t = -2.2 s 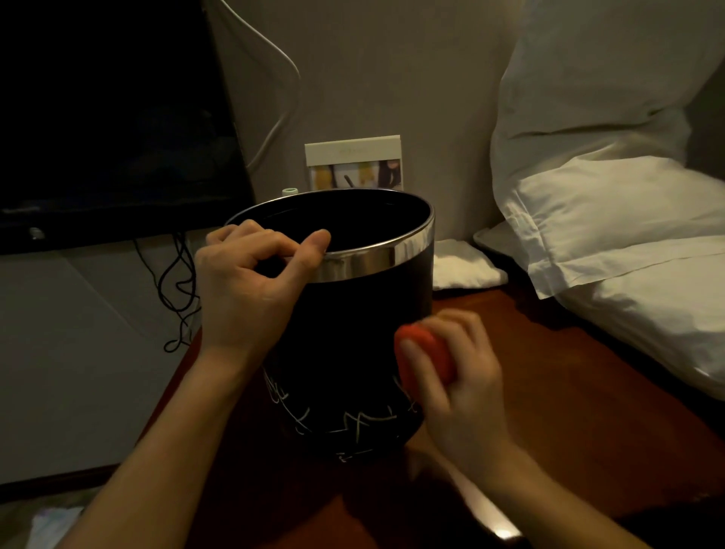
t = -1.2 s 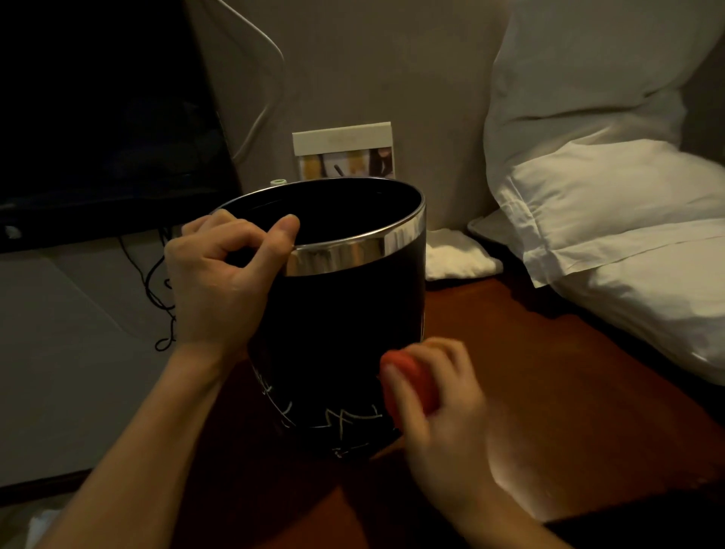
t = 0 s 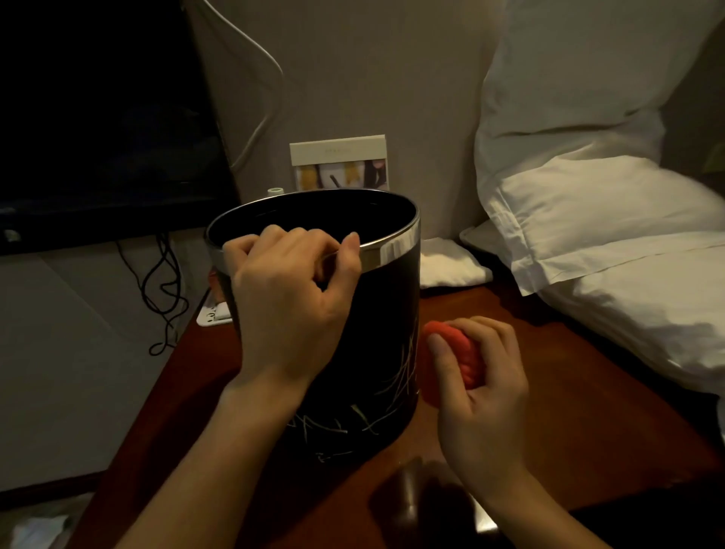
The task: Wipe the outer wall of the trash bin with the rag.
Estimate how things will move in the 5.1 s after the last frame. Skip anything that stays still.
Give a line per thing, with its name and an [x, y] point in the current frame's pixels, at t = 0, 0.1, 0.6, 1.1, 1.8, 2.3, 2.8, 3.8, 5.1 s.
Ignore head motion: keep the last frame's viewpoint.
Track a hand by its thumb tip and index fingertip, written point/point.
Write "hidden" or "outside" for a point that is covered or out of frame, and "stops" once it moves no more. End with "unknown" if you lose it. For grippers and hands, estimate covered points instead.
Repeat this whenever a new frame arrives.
red rag: [453, 358] [455, 360] [396, 373] [423, 277] [421, 286] [392, 412] [409, 380] [379, 412] [410, 377]
left hand: [352, 234]/[345, 269] [329, 229]/[321, 273] [298, 222]/[291, 276] [294, 225]/[287, 280] [293, 225]/[288, 279] [250, 222]/[253, 276] [299, 233]/[294, 276] [297, 236]/[290, 277] [295, 230]/[290, 275]
right hand: [436, 341]/[443, 327] [441, 339]/[447, 325] [378, 362]/[385, 341] [405, 270]/[412, 259] [409, 272]/[416, 262] [383, 396]/[384, 377] [392, 370]/[394, 349] [364, 402]/[368, 382] [403, 353]/[403, 345]

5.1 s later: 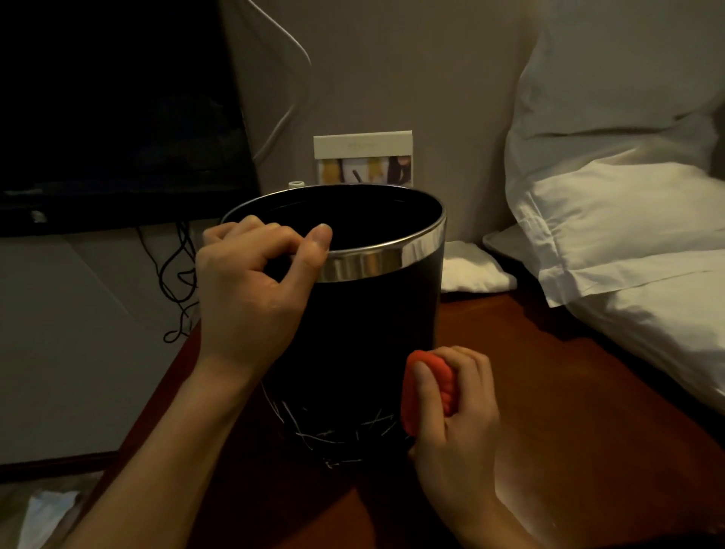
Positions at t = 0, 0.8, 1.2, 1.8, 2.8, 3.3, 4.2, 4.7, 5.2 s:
red rag: [429, 388] [435, 395] [456, 346] [461, 296] [415, 334] [410, 387] [456, 296] [405, 324] [391, 337]
left hand: [318, 224]/[309, 272] [365, 237]/[349, 266] [350, 245]/[324, 268] [349, 242]/[322, 270] [346, 243]/[322, 267] [297, 211]/[298, 265] [311, 237]/[291, 271] stops
right hand: [423, 362]/[423, 353] [420, 373]/[422, 367] [443, 333]/[447, 326] [446, 284]/[451, 278] [407, 304]/[414, 291] [393, 372]/[395, 350] [438, 273]/[446, 259] [387, 304]/[397, 290] [389, 303]/[399, 290]

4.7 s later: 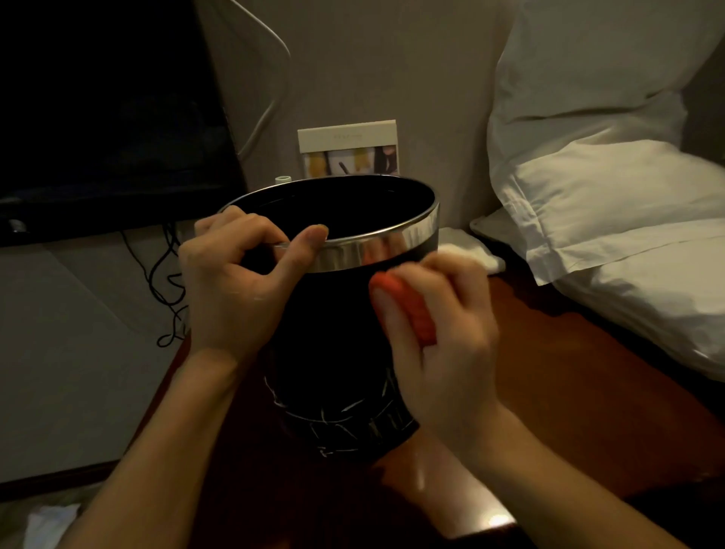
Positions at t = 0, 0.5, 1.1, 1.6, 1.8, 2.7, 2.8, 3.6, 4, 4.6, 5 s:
black trash bin with silver rim: [338, 310] [335, 312] [339, 310] [340, 310] [335, 310] [337, 307] [336, 307] [337, 304] [340, 304] [353, 312] [342, 311]
red rag: [404, 306] [392, 319] [429, 308] [450, 327] [437, 344] [432, 365] [447, 334] [433, 284] [456, 291] [481, 344] [482, 357]
left hand: [310, 225]/[286, 264] [309, 227]/[290, 265] [307, 227]/[286, 266] [308, 227]/[285, 265] [304, 228]/[284, 266] [309, 224]/[288, 263] [310, 224]/[287, 262] [313, 223]/[290, 261] [304, 213]/[290, 258] [388, 233]/[374, 235] [317, 211]/[324, 235]
right hand: [386, 287]/[395, 274] [388, 286]/[396, 273] [418, 290]/[426, 277] [435, 310]/[442, 300] [417, 330]/[424, 318] [429, 334]/[429, 330] [440, 309]/[443, 305] [418, 262]/[423, 253] [442, 270]/[442, 270] [475, 318]/[473, 309] [494, 337]/[481, 308]

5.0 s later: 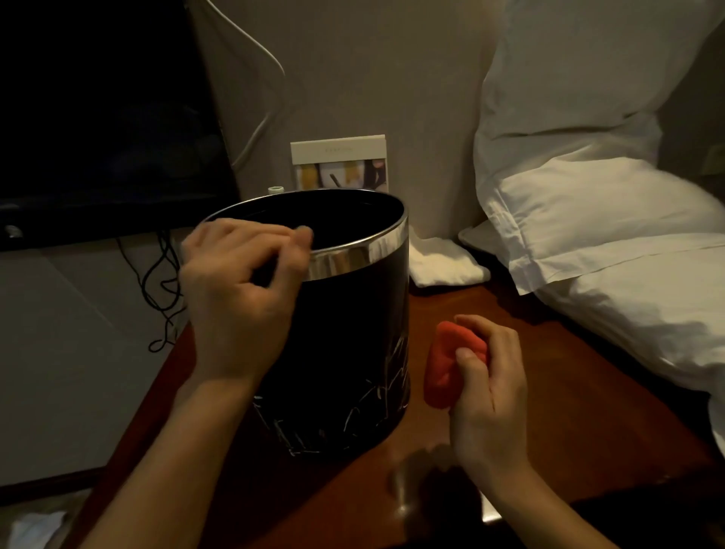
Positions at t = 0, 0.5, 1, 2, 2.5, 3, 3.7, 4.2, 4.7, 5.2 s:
red rag: [453, 362] [451, 302] [413, 286] [371, 311] [365, 328] [359, 382] [384, 369] [389, 386] [410, 394] [417, 408]
left hand: [297, 225]/[305, 246] [271, 217]/[275, 258] [270, 219]/[276, 265] [266, 219]/[268, 271] [268, 220]/[269, 268] [268, 219]/[270, 270] [267, 220]/[267, 270] [267, 220]/[273, 271] [263, 221]/[270, 270] [231, 210]/[242, 253]
right hand: [464, 343]/[454, 315] [433, 291]/[455, 254] [405, 291]/[447, 244] [360, 317]/[382, 272] [359, 324]/[372, 284] [358, 395]/[357, 353] [382, 365]/[389, 325] [388, 391]/[390, 350] [404, 378]/[405, 340] [409, 397]/[411, 361]

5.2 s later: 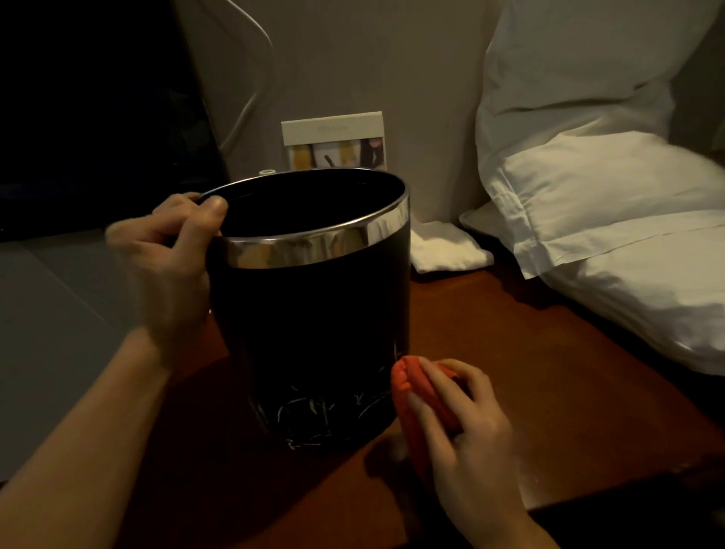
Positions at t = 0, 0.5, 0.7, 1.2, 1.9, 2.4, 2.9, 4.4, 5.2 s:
red rag: [423, 403] [434, 410] [417, 409] [356, 425] [451, 384] [375, 289] [333, 351] [408, 354] [453, 387]
left hand: [213, 192]/[227, 240] [266, 203]/[274, 245] [233, 191]/[245, 240] [228, 207]/[243, 240] [216, 191]/[233, 228] [210, 201]/[231, 236] [212, 207]/[232, 241] [208, 210]/[226, 231] [229, 197]/[248, 228]
right hand: [413, 391]/[416, 353] [423, 400]/[428, 360] [403, 403]/[407, 363] [352, 433]/[347, 400] [439, 369]/[473, 335] [345, 282]/[395, 237] [323, 338]/[343, 301] [400, 339]/[419, 322] [445, 375]/[466, 347]

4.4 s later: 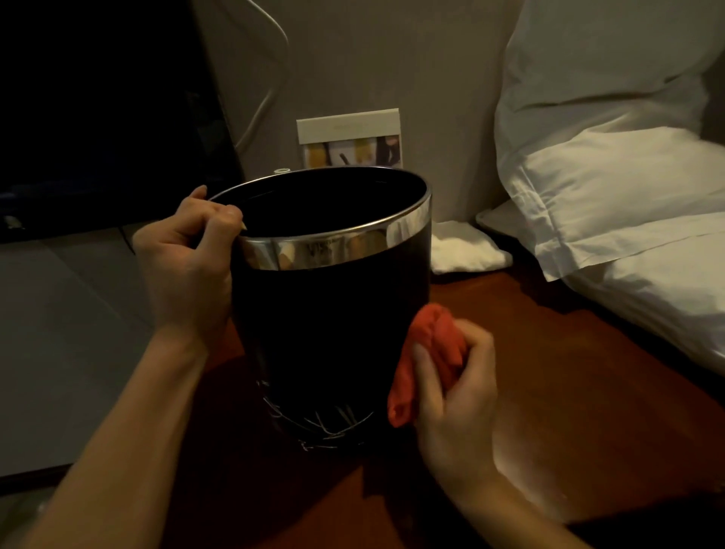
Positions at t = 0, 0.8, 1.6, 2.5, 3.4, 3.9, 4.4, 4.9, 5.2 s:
black trash bin with silver rim: [328, 303] [334, 307] [322, 309] [325, 308] [325, 311] [328, 312] [318, 312] [316, 314] [312, 315]
red rag: [428, 360] [478, 396] [398, 264] [347, 399] [474, 366] [454, 380] [426, 324] [340, 391] [354, 313]
left hand: [226, 210]/[243, 231] [249, 196]/[267, 228] [257, 209]/[264, 245] [252, 210]/[265, 250] [204, 196]/[239, 221] [230, 208]/[257, 238] [225, 217]/[243, 257] [226, 221]/[240, 257] [224, 218]/[238, 254]
right hand: [421, 344]/[440, 326] [470, 384]/[493, 354] [376, 257]/[411, 226] [359, 388]/[356, 354] [469, 336]/[487, 323] [453, 359]/[471, 335] [423, 298]/[438, 280] [343, 384]/[346, 348] [344, 306]/[363, 265]

